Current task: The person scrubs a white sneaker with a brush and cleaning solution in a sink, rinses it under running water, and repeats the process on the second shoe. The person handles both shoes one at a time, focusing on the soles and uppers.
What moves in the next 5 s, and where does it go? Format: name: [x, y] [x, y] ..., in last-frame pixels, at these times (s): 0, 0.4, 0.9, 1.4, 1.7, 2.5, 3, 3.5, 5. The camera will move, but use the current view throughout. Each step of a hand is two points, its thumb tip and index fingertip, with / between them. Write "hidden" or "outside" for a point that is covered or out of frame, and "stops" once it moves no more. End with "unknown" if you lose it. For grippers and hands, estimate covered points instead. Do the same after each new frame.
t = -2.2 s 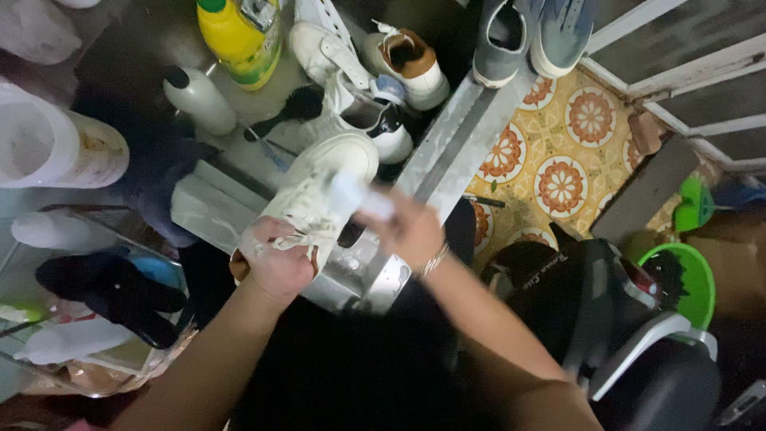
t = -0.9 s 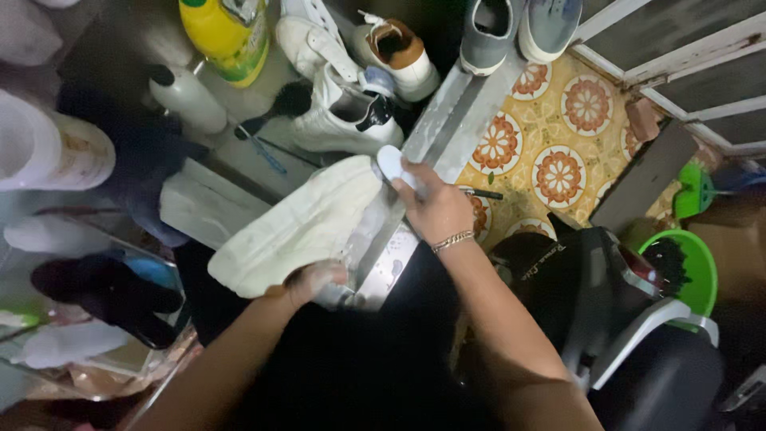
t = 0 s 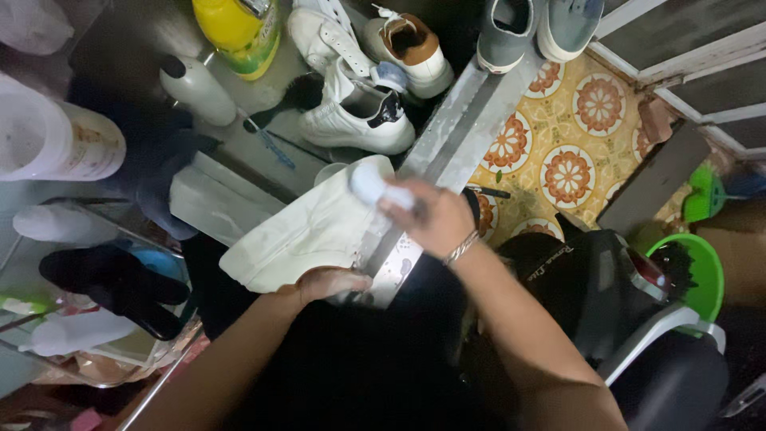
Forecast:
white sneaker with brown lining: [309, 227] [313, 226] [309, 227] [294, 222] [294, 229] [326, 215] [302, 241] [323, 204] [304, 188]
pale blue scrub brush: [381, 189] [396, 169] [347, 212] [396, 178] [395, 184] [410, 162] [390, 179] [356, 215] [417, 126]
left hand: [371, 281]/[366, 248] [375, 283]/[363, 218] [373, 276]/[369, 228] [309, 245]/[335, 224] [289, 253]/[311, 228] [226, 207]/[325, 197] [208, 228]/[306, 216] [218, 194]/[326, 176] [208, 195]/[297, 179]
right hand: [374, 220]/[378, 192] [389, 203]/[403, 176] [358, 223]/[365, 197] [386, 201]/[399, 178] [386, 203]/[396, 180] [387, 199]/[402, 172] [394, 209]/[402, 182] [357, 230]/[366, 199] [416, 152]/[429, 130]

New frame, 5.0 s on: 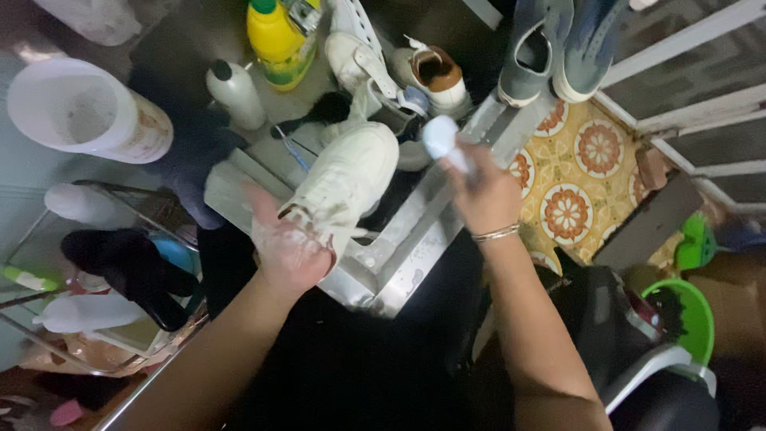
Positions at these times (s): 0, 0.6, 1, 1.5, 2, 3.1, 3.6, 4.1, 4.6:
white sneaker with brown lining: [340, 192] [297, 206] [296, 226] [309, 206] [368, 202] [374, 207] [380, 205] [378, 207] [365, 209]
pale blue scrub brush: [448, 146] [59, 100] [207, 142] [353, 183] [395, 210] [411, 201] [387, 232] [360, 240] [411, 198]
left hand: [254, 188]/[334, 183] [324, 204]/[327, 193] [328, 199]/[327, 200] [309, 183]/[328, 191] [353, 188]/[380, 190] [357, 187]/[386, 192] [382, 224]/[378, 192] [307, 183]/[385, 225] [299, 191]/[373, 193]
right hand: [444, 169]/[458, 151] [108, 99]/[98, 88] [58, 110]/[69, 97] [353, 210]/[350, 166] [386, 234]/[395, 209] [398, 230]/[405, 206] [396, 240]/[400, 215] [391, 237]/[393, 211] [403, 226]/[412, 203]

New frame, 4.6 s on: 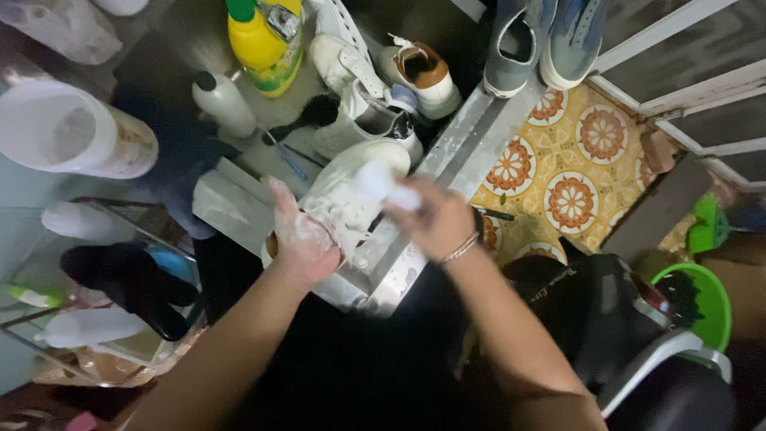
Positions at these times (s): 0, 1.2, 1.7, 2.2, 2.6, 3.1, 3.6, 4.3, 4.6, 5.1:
white sneaker with brown lining: [343, 201] [322, 192] [325, 192] [325, 191] [316, 188] [310, 175] [318, 186] [329, 194] [329, 197] [316, 193]
pale blue scrub brush: [387, 187] [351, 199] [370, 182] [320, 250] [356, 204] [375, 223] [352, 244] [402, 197] [394, 198] [360, 225]
left hand: [274, 187]/[352, 184] [265, 212]/[264, 175] [315, 184]/[331, 183] [302, 161]/[334, 170] [315, 271]/[309, 233] [343, 262]/[332, 204] [348, 241]/[349, 212] [326, 217]/[329, 196] [310, 216]/[323, 197] [272, 213]/[293, 205]
right hand: [380, 216]/[389, 192] [355, 216]/[364, 188] [347, 222]/[360, 189] [334, 253]/[335, 224] [357, 231]/[361, 209] [366, 252]/[376, 233] [365, 246]/[379, 220] [384, 228]/[402, 202] [374, 229]/[390, 202] [362, 238]/[367, 218]

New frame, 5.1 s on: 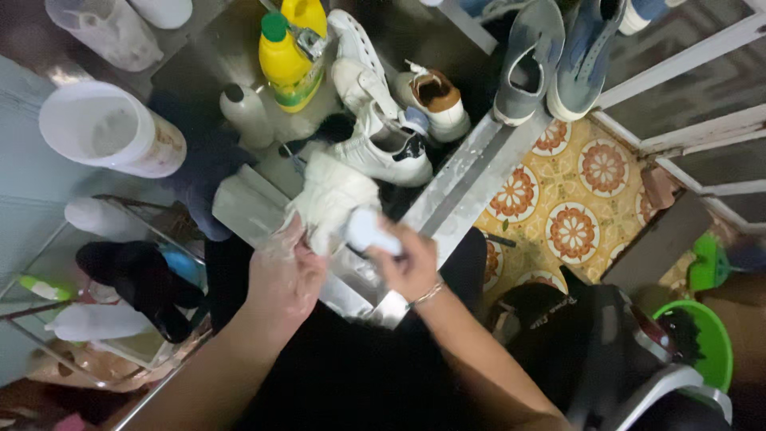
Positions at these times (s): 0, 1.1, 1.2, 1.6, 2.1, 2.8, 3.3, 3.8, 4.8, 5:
white sneaker with brown lining: [333, 201] [399, 152] [400, 157] [378, 136] [337, 137] [334, 144] [331, 141] [337, 120] [360, 87] [366, 83]
pale blue scrub brush: [372, 233] hidden hidden hidden [367, 95] [371, 119] [376, 117] [385, 102] [409, 77] [415, 74]
left hand: [291, 217]/[310, 211] outside outside outside [320, 143]/[300, 140] [317, 145]/[328, 148] [305, 117]/[339, 124] [313, 88]/[346, 102] [343, 92]/[357, 101] [352, 83]/[367, 94]
right hand: [373, 246]/[380, 226] [424, 169]/[399, 139] [425, 172]/[400, 139] [394, 133]/[379, 127] [333, 125]/[332, 120] [331, 129]/[338, 130] [339, 133]/[343, 125] [348, 113]/[354, 110] [373, 79]/[383, 76] [375, 77]/[387, 70]

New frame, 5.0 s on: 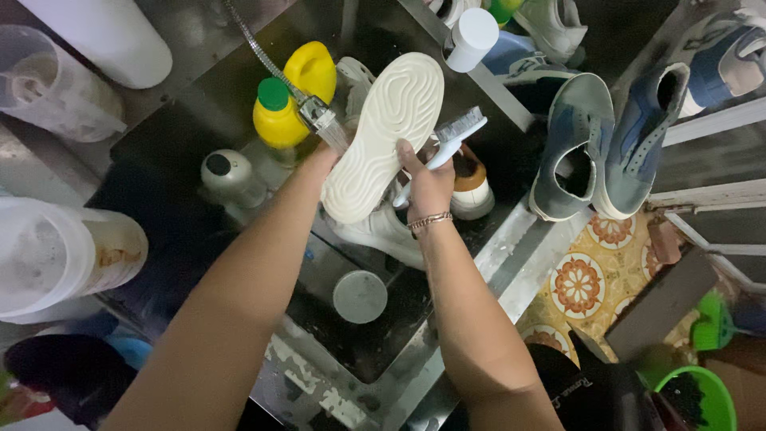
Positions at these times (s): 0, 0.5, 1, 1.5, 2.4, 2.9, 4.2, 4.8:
white sneaker with brown lining: [383, 139] [383, 143] [388, 170] [391, 185] [315, 145] [412, 222] [356, 172] [326, 169]
pale blue scrub brush: [445, 144] [437, 138] [439, 156] [434, 162] [424, 171] [358, 114] [169, 293] [332, 247]
left hand: [364, 131]/[380, 142] [371, 121]/[393, 138] [359, 164]/[367, 144] [346, 195]/[378, 200] [272, 165]/[320, 140] [384, 186]/[418, 190] [342, 165]/[370, 149] [278, 164]/[338, 152]
right hand: [398, 145]/[412, 134] [394, 165]/[414, 148] [399, 166]/[393, 157] [412, 207]/[402, 191] [415, 205]/[427, 173] [392, 178]/[407, 130] [230, 340]/[218, 291] outside

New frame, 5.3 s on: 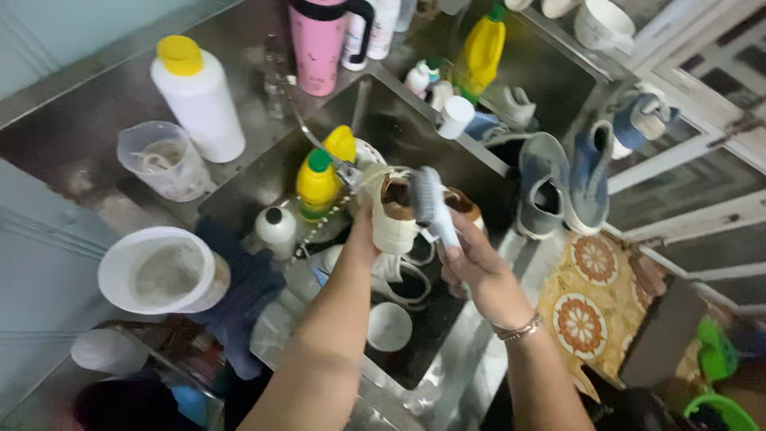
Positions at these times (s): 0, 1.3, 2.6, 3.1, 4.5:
white sneaker with brown lining: [390, 208] [390, 248] [401, 241] [431, 274] [441, 280]
pale blue scrub brush: [436, 213] [421, 303] [419, 330] [448, 343] [460, 342]
left hand: [368, 188]/[398, 184] [383, 262]/[384, 251] [391, 268]/[396, 251] [431, 290]/[426, 275] [437, 291]/[434, 279]
right hand: [443, 248]/[438, 208] [426, 312]/[429, 301] [427, 333]/[422, 329] [462, 356]/[463, 337] [474, 364]/[478, 341]

